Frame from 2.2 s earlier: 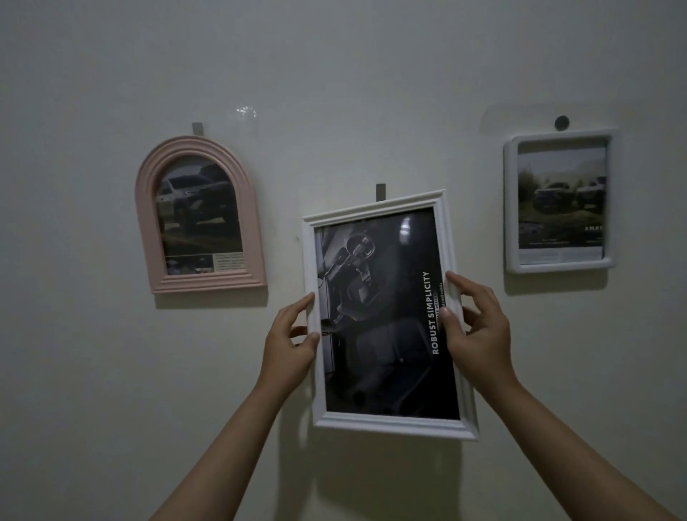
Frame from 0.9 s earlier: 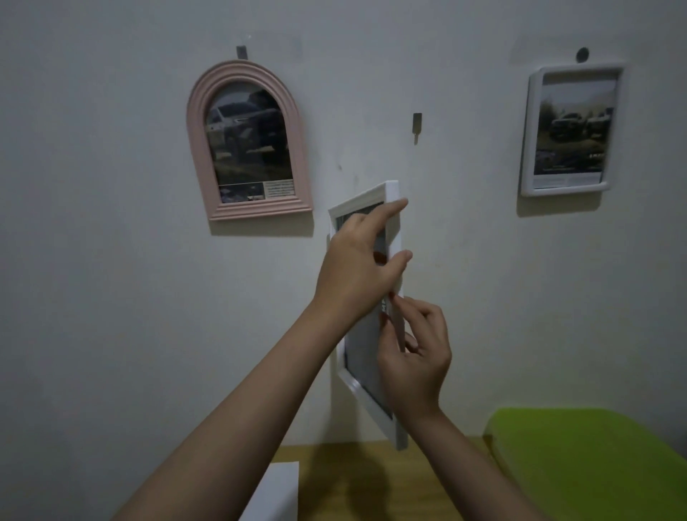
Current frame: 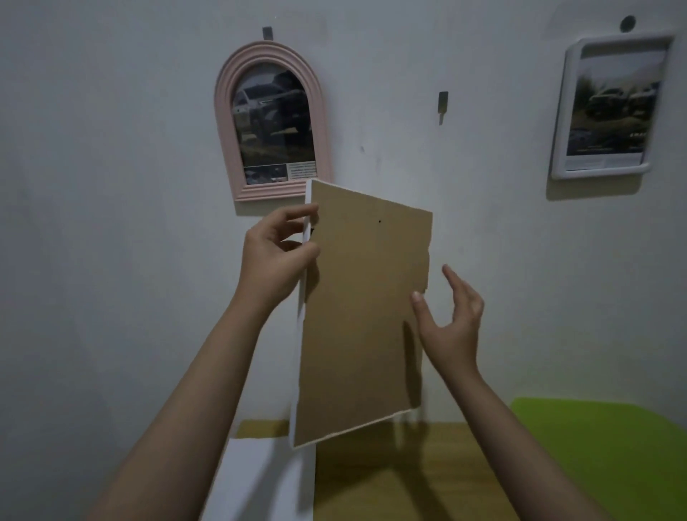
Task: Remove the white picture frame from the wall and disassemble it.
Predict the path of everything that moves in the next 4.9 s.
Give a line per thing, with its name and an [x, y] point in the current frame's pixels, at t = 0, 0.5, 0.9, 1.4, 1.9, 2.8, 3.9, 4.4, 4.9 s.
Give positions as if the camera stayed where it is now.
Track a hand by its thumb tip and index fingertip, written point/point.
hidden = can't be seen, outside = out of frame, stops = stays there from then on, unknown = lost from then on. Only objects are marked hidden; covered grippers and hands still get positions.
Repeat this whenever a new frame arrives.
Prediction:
white picture frame: [360, 312] [390, 387] [420, 494] outside outside outside outside outside outside
brown backing board: [363, 312] [389, 387] [419, 492] outside outside outside outside outside outside
left hand: [315, 244]/[317, 205] [319, 329]/[323, 302] [360, 446]/[356, 403] outside/[370, 499] outside/[371, 509] outside outside outside outside
right hand: [415, 295]/[441, 267] [432, 369]/[454, 334] [460, 480]/[479, 444] outside outside outside outside outside outside

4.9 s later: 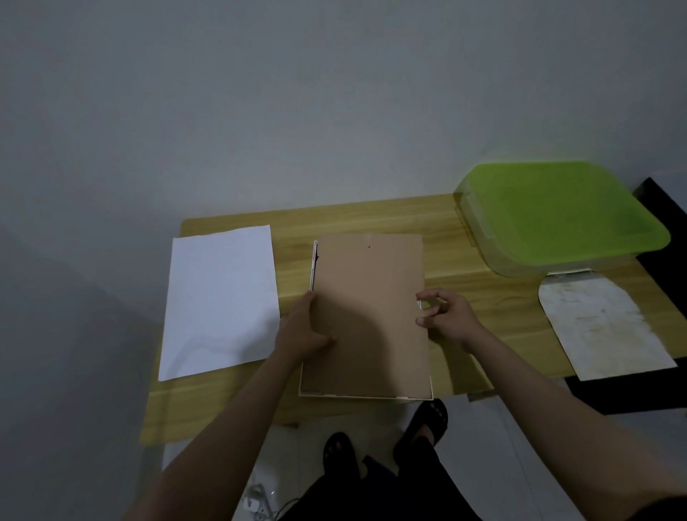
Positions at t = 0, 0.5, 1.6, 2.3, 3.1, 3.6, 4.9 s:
white picture frame: [365, 317] [308, 313] [340, 308] stops
brown backing board: [368, 314] [373, 309] [548, 331] [606, 335] [586, 347] [582, 344] [501, 366]
left hand: [336, 338]/[313, 290] [333, 325]/[312, 290] [504, 324]/[498, 285] [547, 355]/[548, 332] [537, 347]/[512, 314] [537, 359]/[506, 310] [464, 401]/[426, 350]
right hand: [420, 325]/[417, 301] [425, 316]/[420, 292] [622, 357]/[637, 316] [683, 372]/outside [631, 383]/[674, 376] [622, 389]/[663, 379] [545, 410]/[570, 379]

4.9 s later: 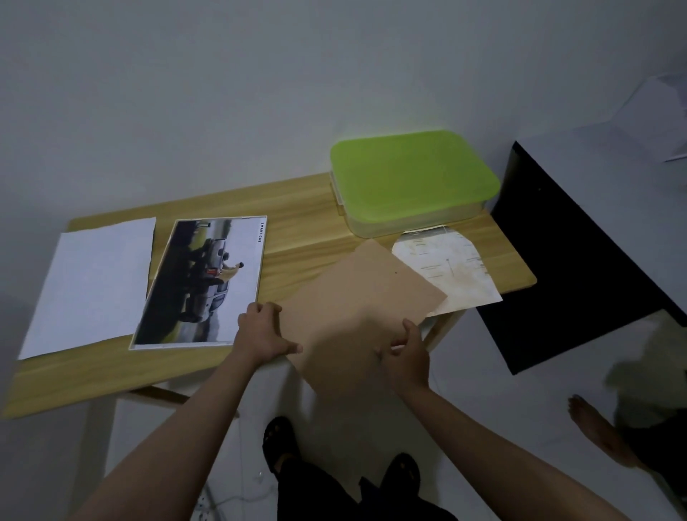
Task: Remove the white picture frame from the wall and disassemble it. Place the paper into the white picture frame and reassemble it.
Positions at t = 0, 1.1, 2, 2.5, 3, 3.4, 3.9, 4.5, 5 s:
brown backing board: [354, 317] [311, 296] [312, 278] stops
printed car picture: [206, 279] [206, 279] [195, 282] [215, 286] [213, 281] [206, 277] [211, 248] [400, 255] [481, 276]
left hand: [304, 347]/[278, 309] [298, 363]/[264, 347] [197, 289]/[181, 283] [194, 271]/[172, 232] [196, 272]/[172, 232] [189, 269]/[163, 235] [160, 249]/[163, 233] [338, 287]/[338, 269] [400, 272]/[402, 264]
right hand: [378, 348]/[405, 319] [347, 300]/[349, 282] [257, 262]/[269, 253] [222, 250]/[242, 215] [220, 246]/[235, 212] [234, 247]/[233, 231] [248, 217]/[244, 197] [450, 239]/[457, 220] [531, 282]/[541, 279]

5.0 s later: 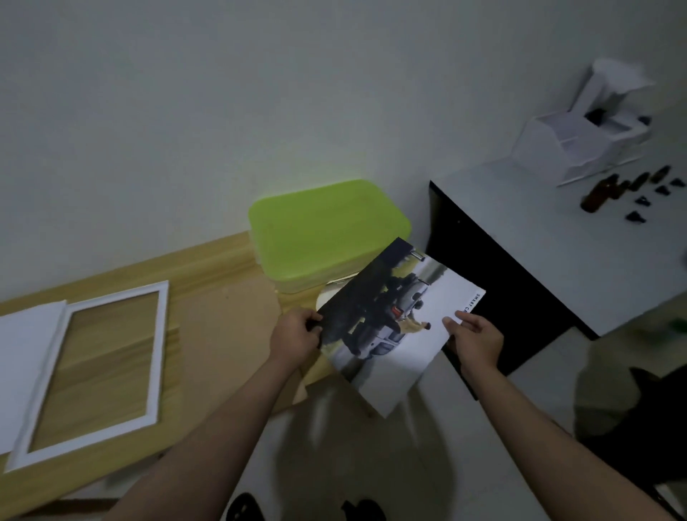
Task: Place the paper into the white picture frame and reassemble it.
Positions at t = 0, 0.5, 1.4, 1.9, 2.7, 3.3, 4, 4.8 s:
printed car picture: [395, 322] [376, 330] [371, 321] [386, 317] stops
white A4 paper insert: [24, 371] [24, 371] [24, 371] [24, 371] outside outside [41, 360] [122, 361]
left hand: [317, 329]/[319, 319] [326, 327]/[313, 296] [308, 308]/[294, 294] [164, 352]/[148, 342] outside outside outside [65, 407]/[65, 382]
right hand: [444, 321]/[454, 316] [408, 347]/[425, 335] [400, 329]/[423, 312] [245, 338]/[257, 321] outside/[2, 365] outside/[14, 366] [81, 337]/[85, 319] [156, 353]/[175, 328]

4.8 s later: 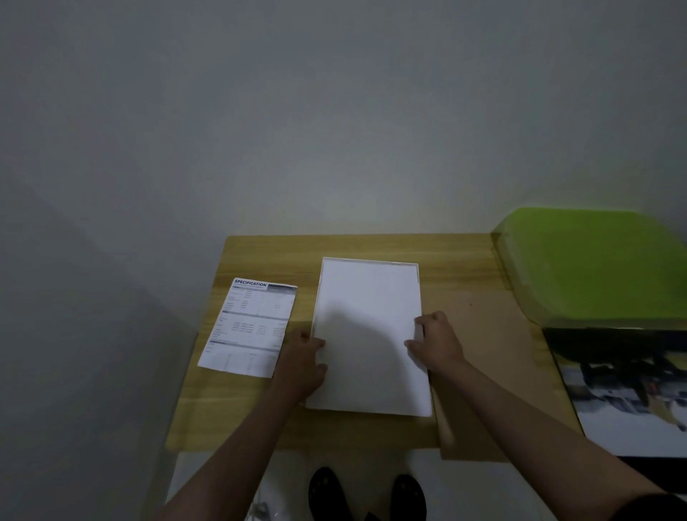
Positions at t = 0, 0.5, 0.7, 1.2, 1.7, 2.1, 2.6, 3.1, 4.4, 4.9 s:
brown backing board: [488, 367] [488, 367] [488, 367] [488, 367] [495, 367] [501, 365] [444, 350] [367, 328] stops
left hand: [328, 363]/[323, 337] [325, 358]/[319, 333] [334, 357]/[325, 332] [461, 430]/[447, 412] [472, 448]/[467, 420] [479, 440]/[477, 413] [402, 421]/[398, 395] [322, 372]/[313, 347] [321, 376]/[314, 356] [322, 391]/[313, 353]
right hand: [406, 341]/[418, 319] [403, 340]/[417, 323] [410, 340]/[423, 324] [535, 398]/[546, 377] [553, 415]/[553, 392] [558, 401]/[563, 378] [496, 370]/[504, 346] [403, 347]/[423, 332] [397, 351]/[417, 342] [401, 394]/[416, 349]

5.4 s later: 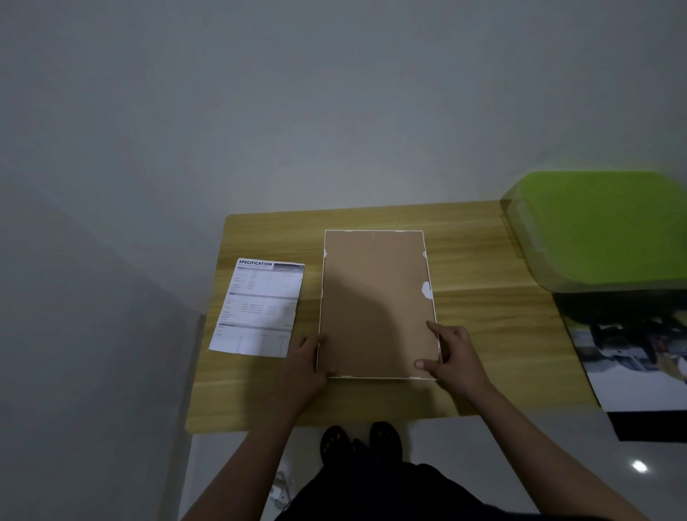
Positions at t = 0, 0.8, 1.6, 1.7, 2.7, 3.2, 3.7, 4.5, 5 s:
white picture frame: [378, 302] [379, 301] [379, 301] [379, 301] [397, 173] outside outside outside outside
brown backing board: [378, 302] [378, 304] [378, 301] [378, 301] [399, 173] outside hidden hidden hidden
left hand: [336, 366]/[325, 329] [353, 292]/[333, 249] [348, 296]/[328, 273] [344, 314]/[327, 290] [343, 212]/[338, 164] [374, 106]/[377, 25] [489, 27]/outside outside outside
right hand: [416, 366]/[428, 322] [400, 277]/[413, 236] [407, 290]/[417, 268] [408, 309]/[417, 286] [414, 204]/[445, 171] [432, 3]/outside outside outside outside

